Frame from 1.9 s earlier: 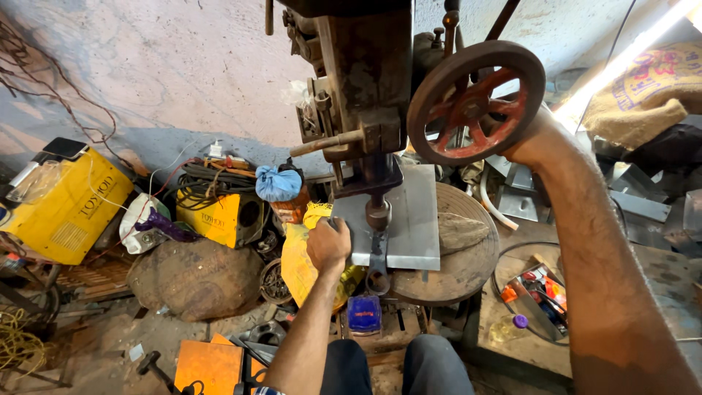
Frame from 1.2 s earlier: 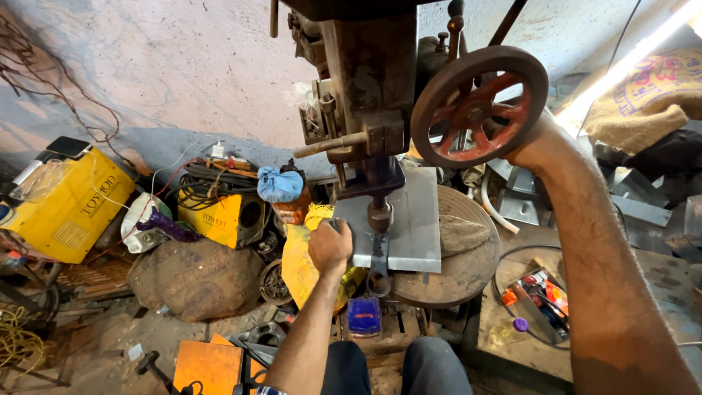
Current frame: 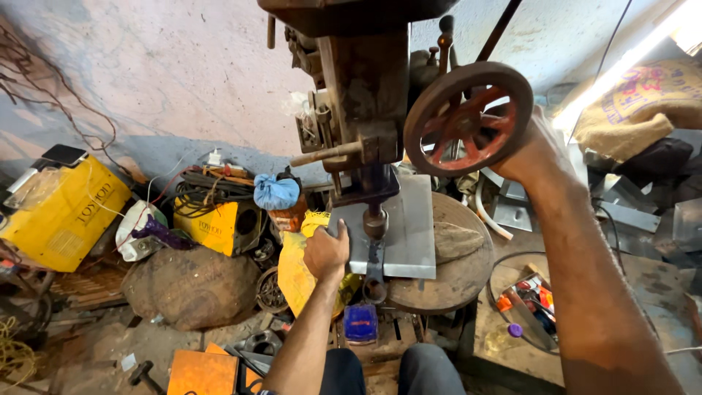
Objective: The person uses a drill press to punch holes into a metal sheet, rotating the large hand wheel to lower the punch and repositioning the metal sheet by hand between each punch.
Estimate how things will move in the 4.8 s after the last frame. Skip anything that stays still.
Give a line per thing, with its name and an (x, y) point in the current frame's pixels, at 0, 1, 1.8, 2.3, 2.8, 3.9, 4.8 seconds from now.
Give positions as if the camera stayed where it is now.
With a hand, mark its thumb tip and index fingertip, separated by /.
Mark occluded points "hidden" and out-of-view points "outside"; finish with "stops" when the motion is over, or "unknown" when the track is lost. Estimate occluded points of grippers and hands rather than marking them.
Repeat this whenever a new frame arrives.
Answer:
drill press feed lever: (516, 151) (536, 174) (536, 174) (510, 162) (493, 168) (500, 169) (500, 167)
right hand: (472, 146)/(487, 119) (400, 374)/(407, 350) (518, 310)/(500, 317) (510, 135)/(523, 132) (487, 163)/(493, 158) stops

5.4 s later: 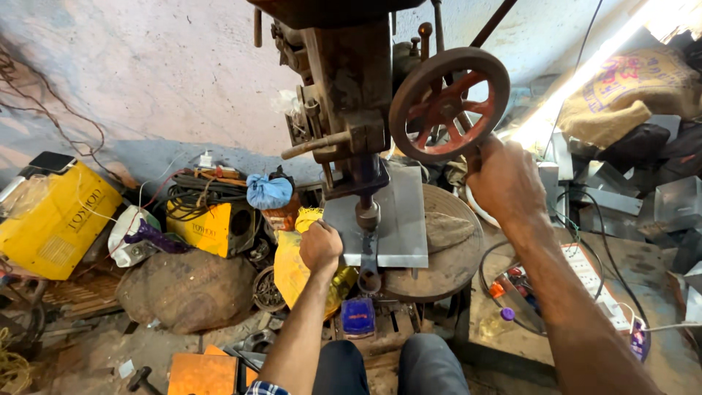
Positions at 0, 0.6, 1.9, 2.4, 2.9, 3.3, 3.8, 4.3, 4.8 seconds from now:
drill press feed lever: (478, 159) (479, 160) hidden hidden hidden (492, 149) (493, 151) (493, 149) (500, 152)

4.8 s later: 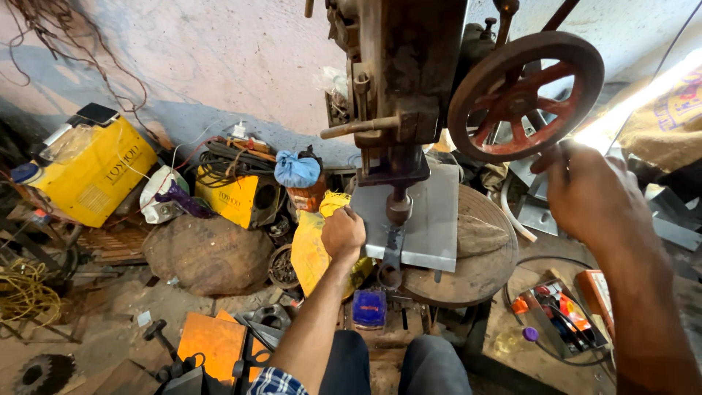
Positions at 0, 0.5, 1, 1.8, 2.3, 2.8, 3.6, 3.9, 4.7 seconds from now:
drill press feed lever: (559, 156) (540, 152) (541, 155) (554, 157) hidden hidden (550, 153) (551, 153) (632, 55)
right hand: (555, 160)/(547, 160) (539, 158)/(546, 171) (537, 163)/(545, 175) (550, 155)/(558, 161) unknown

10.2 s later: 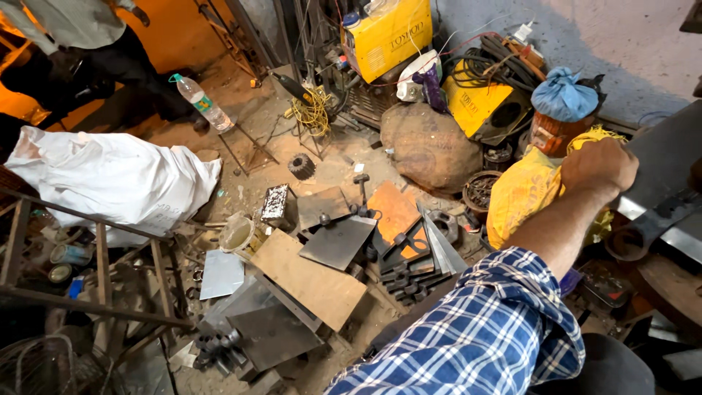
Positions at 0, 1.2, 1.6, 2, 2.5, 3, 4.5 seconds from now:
gray metal sheet: (669, 165) outside outside outside outside outside outside
left hand: (626, 150)/(615, 160) (550, 163)/(530, 158) (382, 224)/(376, 224) (463, 188)/(460, 191) (616, 159)/(590, 169) (613, 153)/(592, 170) (614, 152)/(595, 171)

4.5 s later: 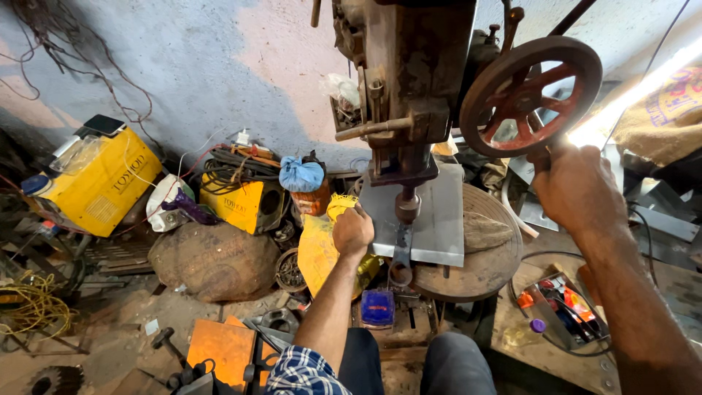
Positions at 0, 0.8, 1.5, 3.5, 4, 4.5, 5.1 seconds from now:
gray metal sheet: (423, 215) (424, 217) (423, 218) (411, 225) stops

